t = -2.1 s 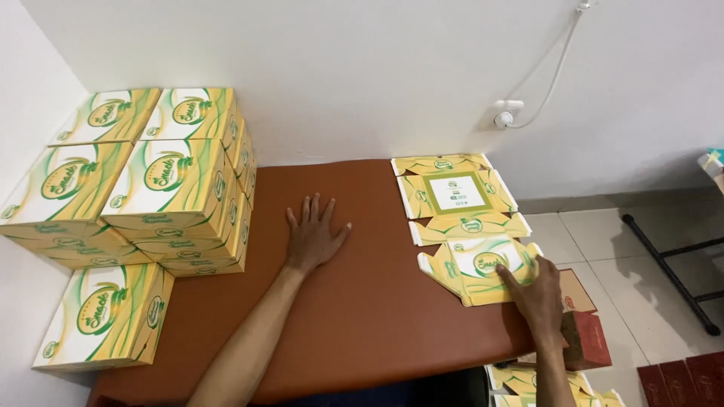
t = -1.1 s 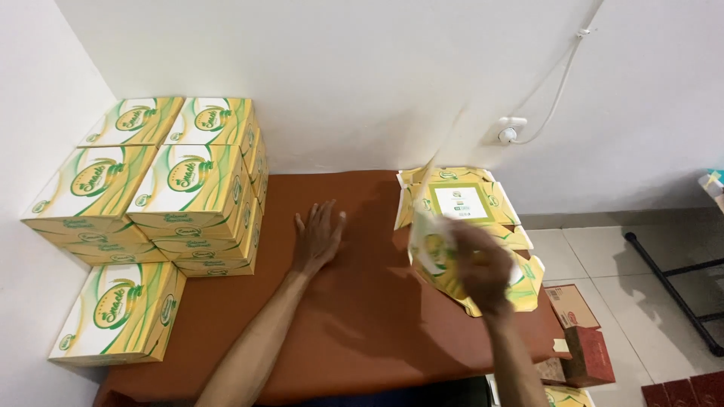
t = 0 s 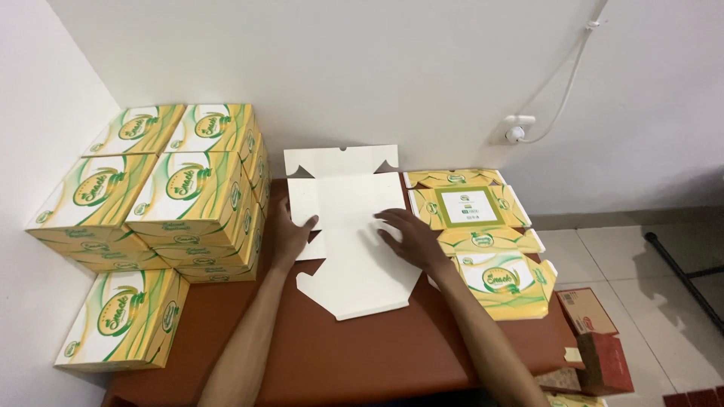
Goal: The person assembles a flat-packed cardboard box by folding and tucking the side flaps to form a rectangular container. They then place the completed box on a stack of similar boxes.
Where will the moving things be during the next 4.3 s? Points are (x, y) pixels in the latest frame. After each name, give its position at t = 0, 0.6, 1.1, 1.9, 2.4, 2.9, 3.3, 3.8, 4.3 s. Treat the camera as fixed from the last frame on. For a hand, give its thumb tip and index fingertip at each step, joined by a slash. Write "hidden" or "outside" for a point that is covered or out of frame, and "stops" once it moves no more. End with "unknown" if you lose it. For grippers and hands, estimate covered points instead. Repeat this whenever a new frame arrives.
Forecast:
left hand: (320, 218)/(290, 197) (346, 245)/(327, 206) (353, 260)/(333, 221) (337, 235)/(332, 217) (319, 229)/(309, 232) (322, 218)/(315, 229) (329, 222)/(337, 226) (338, 230)/(337, 225) (318, 257)/(309, 261)
right hand: (379, 232)/(375, 216) (378, 249)/(392, 220) (398, 221)/(404, 220) (376, 267)/(368, 262) (379, 274)/(367, 267) (380, 281)/(369, 267) (370, 271)/(366, 264) (358, 273)/(360, 249) (356, 271)/(339, 270)

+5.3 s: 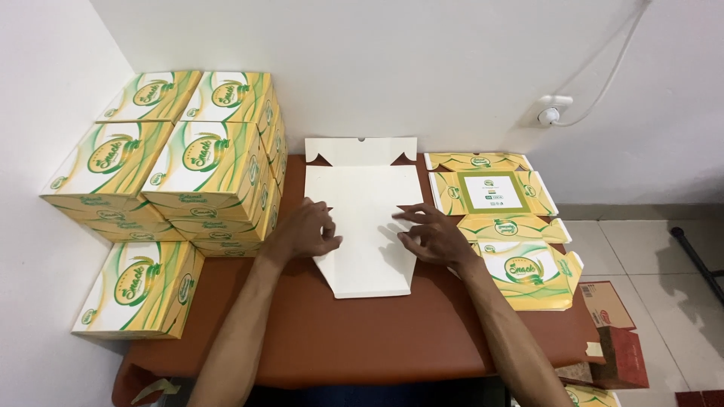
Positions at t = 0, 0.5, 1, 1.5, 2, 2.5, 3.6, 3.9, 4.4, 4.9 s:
left hand: (346, 243)/(323, 246) (365, 309)/(353, 269) (363, 295)/(351, 263) (364, 297)/(350, 262) (373, 232)/(355, 237) (382, 245)/(373, 211) (374, 238)/(379, 228) (375, 239)/(379, 229) (323, 214)/(316, 204) (344, 210)/(345, 195)
right hand: (399, 239)/(412, 246) (388, 270)/(412, 263) (388, 300)/(404, 264) (383, 298)/(401, 263) (389, 229)/(397, 229) (401, 219)/(415, 206) (402, 223)/(400, 220) (406, 234)/(405, 225) (395, 232)/(403, 230) (393, 230)/(388, 213)

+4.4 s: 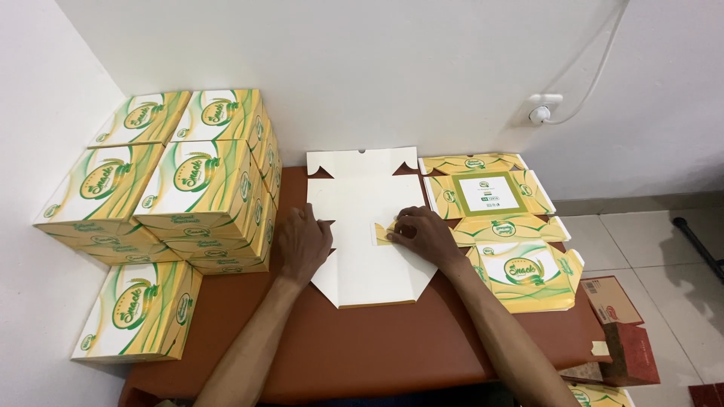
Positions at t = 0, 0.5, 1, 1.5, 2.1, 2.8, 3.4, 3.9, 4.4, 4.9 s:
yellow and green flat-packed snack box: (368, 228) (367, 228) (368, 228) (367, 228) (368, 228) (367, 226) (366, 218) (362, 198) (377, 203) (366, 228)
left hand: (317, 224)/(310, 214) (337, 220)/(337, 204) (339, 224)/(335, 219) (334, 243)/(335, 242) (353, 236)/(357, 219) (369, 284)/(346, 273) (370, 283)/(372, 268) (346, 214)/(308, 182) (340, 212)/(309, 180) (341, 224)/(311, 224)
right hand: (391, 238)/(398, 235) (389, 236)/(383, 220) (391, 238)/(371, 241) (390, 238)/(370, 239) (393, 224)/(395, 216) (411, 221)/(417, 225) (424, 205)/(414, 225) (413, 216)/(416, 212) (435, 205)/(459, 195) (386, 232)/(393, 211)

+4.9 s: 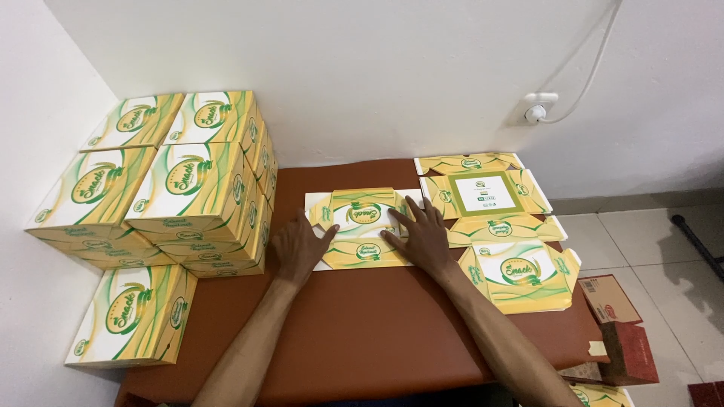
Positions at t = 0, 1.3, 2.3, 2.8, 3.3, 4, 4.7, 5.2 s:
left hand: (337, 226)/(307, 227) (362, 238)/(343, 209) (364, 238)/(344, 209) (357, 230)/(335, 201) (353, 227)/(323, 180) (322, 219)/(332, 232) (356, 257)/(355, 241) (370, 252)/(375, 244)
right hand: (383, 233)/(389, 213) (380, 235)/(385, 210) (380, 233)/(388, 213) (387, 225)/(388, 210) (393, 228)/(396, 192) (425, 208)/(406, 223) (387, 237)/(386, 239) (391, 233)/(385, 232)

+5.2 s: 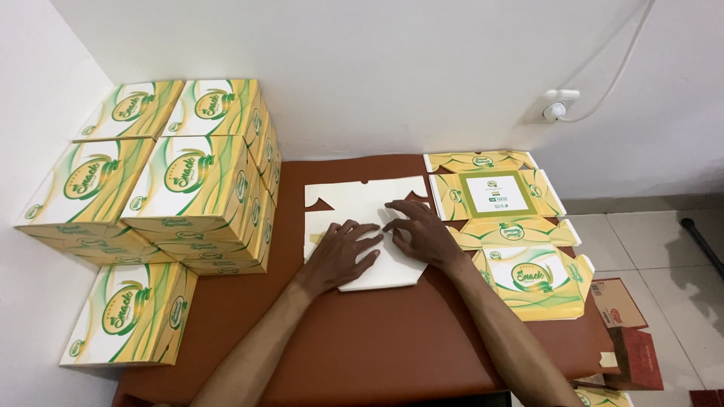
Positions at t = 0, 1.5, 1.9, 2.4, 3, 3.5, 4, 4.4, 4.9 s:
left hand: (375, 253)/(381, 243) (343, 242)/(351, 225) (346, 235)/(361, 228) (365, 257)/(370, 234) (374, 292)/(378, 251) (374, 293)/(373, 253) (376, 287)/(376, 240) (372, 253)/(374, 239) (334, 227)/(330, 226)
right hand: (398, 232)/(390, 231) (381, 238)/(380, 218) (384, 239)/(389, 233) (404, 215)/(397, 194) (429, 210)/(412, 189) (418, 204)/(428, 220) (414, 201)/(415, 214) (384, 224)/(375, 217) (368, 241)/(350, 231)

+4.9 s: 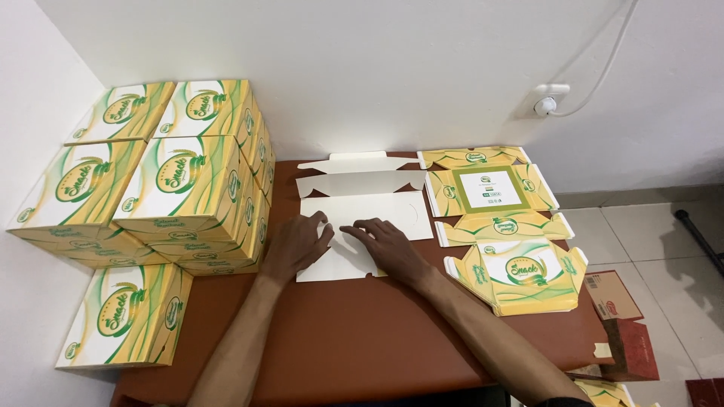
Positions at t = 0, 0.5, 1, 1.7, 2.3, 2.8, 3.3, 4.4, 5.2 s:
yellow and green flat-packed snack box: (364, 218) (365, 218) (365, 217) (365, 218) (366, 209) (365, 198) stops
left hand: (329, 225)/(325, 224) (333, 213)/(339, 215) (342, 233)/(340, 231) (338, 287)/(336, 253) (344, 256)/(339, 234) (336, 209)/(314, 210) (330, 213)/(315, 232) (358, 234)/(357, 212) (357, 219)/(355, 210)
right hand: (363, 239)/(346, 229) (360, 236)/(351, 221) (350, 255)/(348, 225) (352, 256)/(349, 232) (420, 206)/(402, 223) (434, 196)/(414, 207) (394, 207)/(393, 203) (368, 233)/(363, 216) (417, 195)/(407, 214)

